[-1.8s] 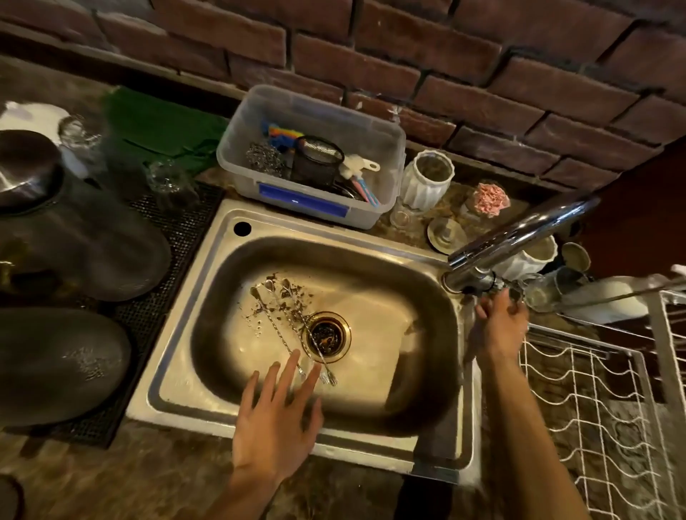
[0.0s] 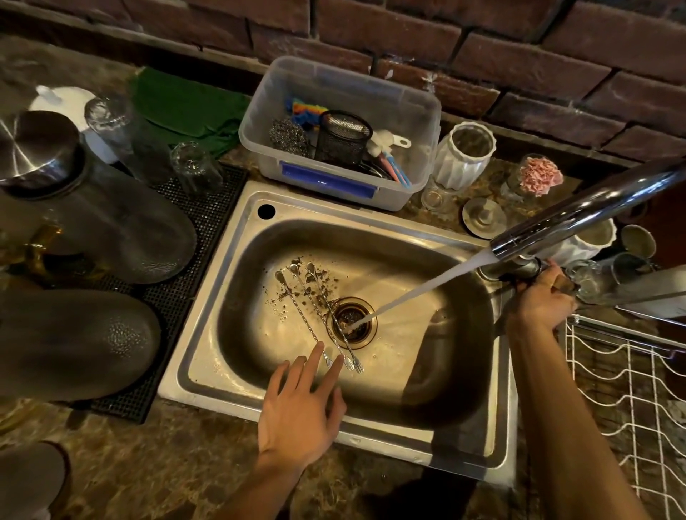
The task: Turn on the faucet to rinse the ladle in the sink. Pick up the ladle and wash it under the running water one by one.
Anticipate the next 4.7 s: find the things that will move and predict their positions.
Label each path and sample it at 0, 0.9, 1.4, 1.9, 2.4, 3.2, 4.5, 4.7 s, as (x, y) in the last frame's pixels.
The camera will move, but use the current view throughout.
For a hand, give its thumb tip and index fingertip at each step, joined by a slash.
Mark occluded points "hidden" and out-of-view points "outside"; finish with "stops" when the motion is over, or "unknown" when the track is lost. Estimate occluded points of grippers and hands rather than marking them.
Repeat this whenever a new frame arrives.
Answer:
twisted metal bar spoon: (336, 321) (336, 321) (336, 321) (336, 321) (332, 315) (343, 322) (384, 357) (388, 366)
left hand: (338, 396)/(339, 363) (336, 394)/(334, 366) (329, 357)/(333, 361) (312, 299)/(322, 299) (309, 296)/(319, 298) (329, 310)/(332, 302) (362, 309)/(368, 306) (363, 312)/(368, 306)
right hand: (554, 262)/(554, 277) (533, 277)/(530, 274) (419, 325)/(410, 318) (358, 310)/(352, 310) (330, 318)/(332, 321) (340, 326)/(342, 324) (381, 365)/(382, 362) (385, 375)/(385, 372)

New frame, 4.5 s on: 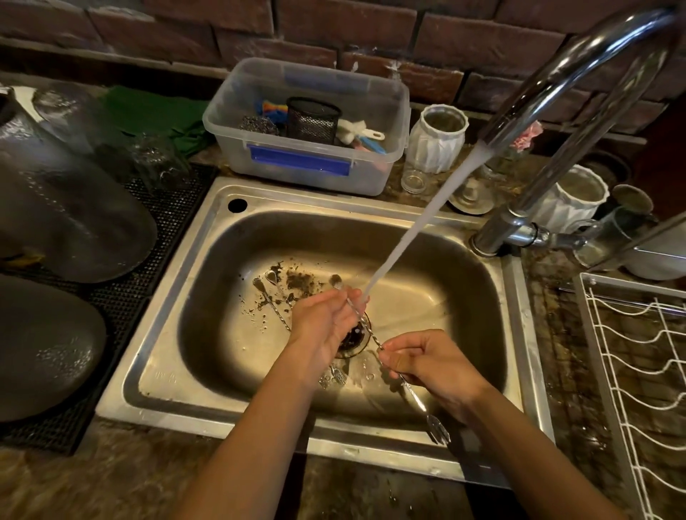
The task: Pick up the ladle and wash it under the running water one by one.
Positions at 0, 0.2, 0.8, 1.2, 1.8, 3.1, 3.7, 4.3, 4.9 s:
twisted metal bar spoon: (379, 347) (385, 357) (411, 375) (420, 381) (417, 374) (348, 259) (324, 234) (338, 246) (361, 283)
left hand: (349, 296)/(355, 294) (350, 298)/(355, 294) (360, 303)/(366, 298) (355, 293)/(371, 295) (378, 302)/(384, 292) (346, 235)/(354, 224) (320, 213)/(324, 204) (335, 224)/(339, 217) (357, 258)/(358, 249)
right hand: (377, 357)/(378, 356) (382, 366)/(382, 365) (414, 382)/(406, 391) (424, 395)/(417, 409) (421, 382)/(413, 396) (382, 259)/(350, 270) (381, 245)/(341, 260) (393, 255)/(352, 270) (399, 288)/(364, 299)

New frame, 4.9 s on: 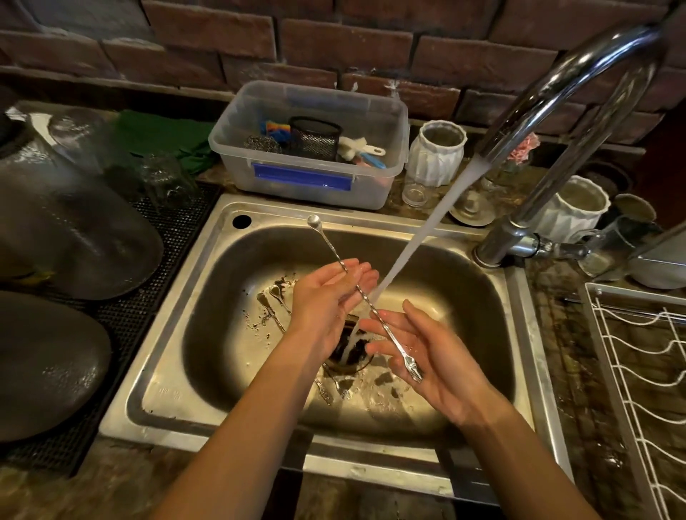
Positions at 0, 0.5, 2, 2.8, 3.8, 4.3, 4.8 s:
twisted metal bar spoon: (363, 296) (387, 329) (369, 346) (403, 353) stops
twisted metal bar spoon: (305, 336) (305, 336) (305, 336) (305, 336) (292, 331) (318, 330) (349, 336)
left hand: (360, 272)/(360, 263) (379, 301)/(385, 295) (360, 312)/(363, 313) (305, 320)/(315, 315) (265, 321)/(276, 317) (309, 326)/(309, 316) (353, 322)/(356, 316)
right hand: (402, 300)/(367, 312) (403, 361)/(388, 345) (379, 358)/(374, 362) (405, 352)/(401, 359) (306, 335)/(306, 341) (336, 334)/(335, 336) (356, 341)/(354, 338)

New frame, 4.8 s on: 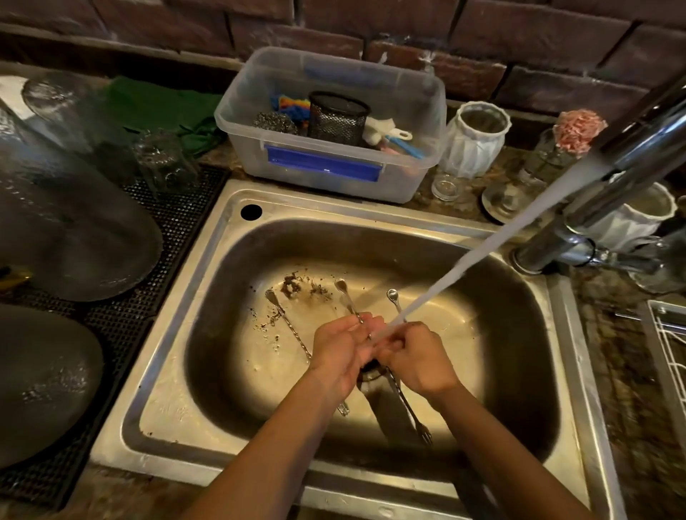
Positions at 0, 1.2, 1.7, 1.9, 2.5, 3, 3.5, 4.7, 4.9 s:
twisted metal bar spoon: (381, 357) (438, 408) (454, 441) (461, 447) (479, 450) (442, 392) (406, 341) (348, 251) (346, 251)
left hand: (374, 329)/(376, 322) (395, 320)/(402, 318) (379, 312)/(394, 318) (381, 313)/(398, 319) (402, 313)/(418, 314) (409, 318)/(424, 306) (402, 303)/(411, 293) (334, 228)/(343, 203) (329, 229)/(337, 204)
right hand: (377, 350)/(375, 347) (426, 403)/(422, 425) (441, 430)/(432, 453) (450, 443)/(434, 446) (463, 445)/(453, 425) (433, 399)/(425, 380) (400, 349)/(393, 337) (404, 276)/(368, 288) (406, 278)/(371, 288)

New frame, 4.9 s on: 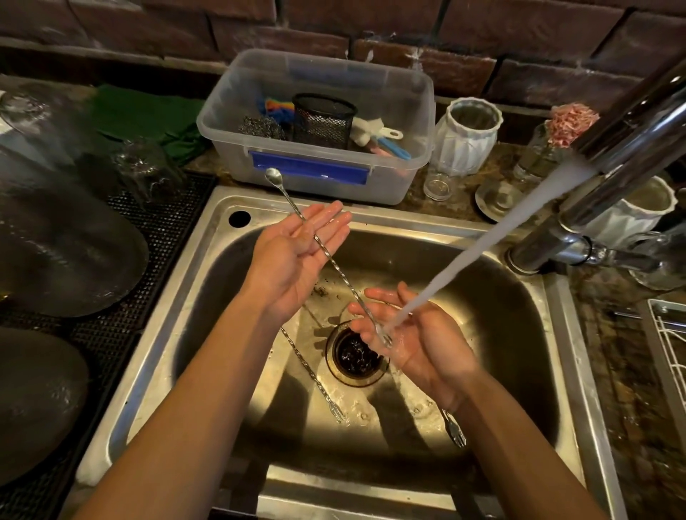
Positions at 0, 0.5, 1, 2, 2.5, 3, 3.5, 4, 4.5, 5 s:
twisted metal bar spoon: (331, 259) (356, 284) (381, 307) (418, 354) (442, 407) (401, 365) (426, 364) stops
twisted metal bar spoon: (302, 360) (302, 360) (302, 360) (302, 360) (302, 360) (302, 360) (302, 360) (302, 360) (301, 359) (316, 360)
left hand: (317, 235)/(325, 209) (337, 253)/(354, 231) (362, 269)/(380, 252) (394, 305)/(416, 300) (389, 328)/(403, 326) (397, 330)/(395, 320) (351, 337)/(361, 333) (278, 328)/(289, 318) (252, 344)/(261, 329) (272, 352)/(285, 332)
right hand: (397, 284)/(362, 294) (416, 302)/(381, 315) (445, 327)/(406, 340) (470, 446)/(454, 414) (474, 457)/(458, 434) (401, 372)/(399, 373) (420, 357)/(420, 364) (416, 346)/(417, 349) (292, 358)/(300, 349) (313, 355)/(314, 356)

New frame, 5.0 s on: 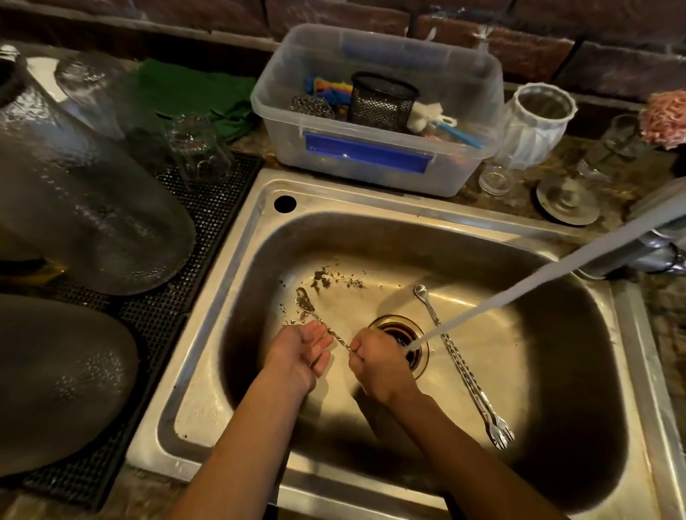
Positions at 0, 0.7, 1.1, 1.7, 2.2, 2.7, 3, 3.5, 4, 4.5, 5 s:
twisted metal bar spoon: (355, 354) (406, 349) (437, 359) (475, 398) (509, 448) (527, 457) (527, 461) (475, 394) (444, 333) (410, 278) (395, 268)
left hand: (311, 343)/(324, 323) (398, 322)/(401, 311) (426, 326)/(427, 315) (441, 347)/(452, 332) (435, 347)/(440, 332) (426, 336)/(445, 333) (433, 331)/(451, 326) (441, 317)/(455, 309) (439, 305)/(445, 289) (406, 257)/(411, 238) (390, 252)/(398, 224)
right hand: (351, 348)/(351, 349) (404, 351)/(405, 356) (434, 349)/(428, 357) (475, 392)/(462, 414) (511, 440)/(516, 486) (528, 462)/(521, 484) (524, 463)/(519, 488) (474, 395)/(462, 400) (449, 336)/(433, 352) (463, 295)/(425, 315) (441, 309)/(415, 310)

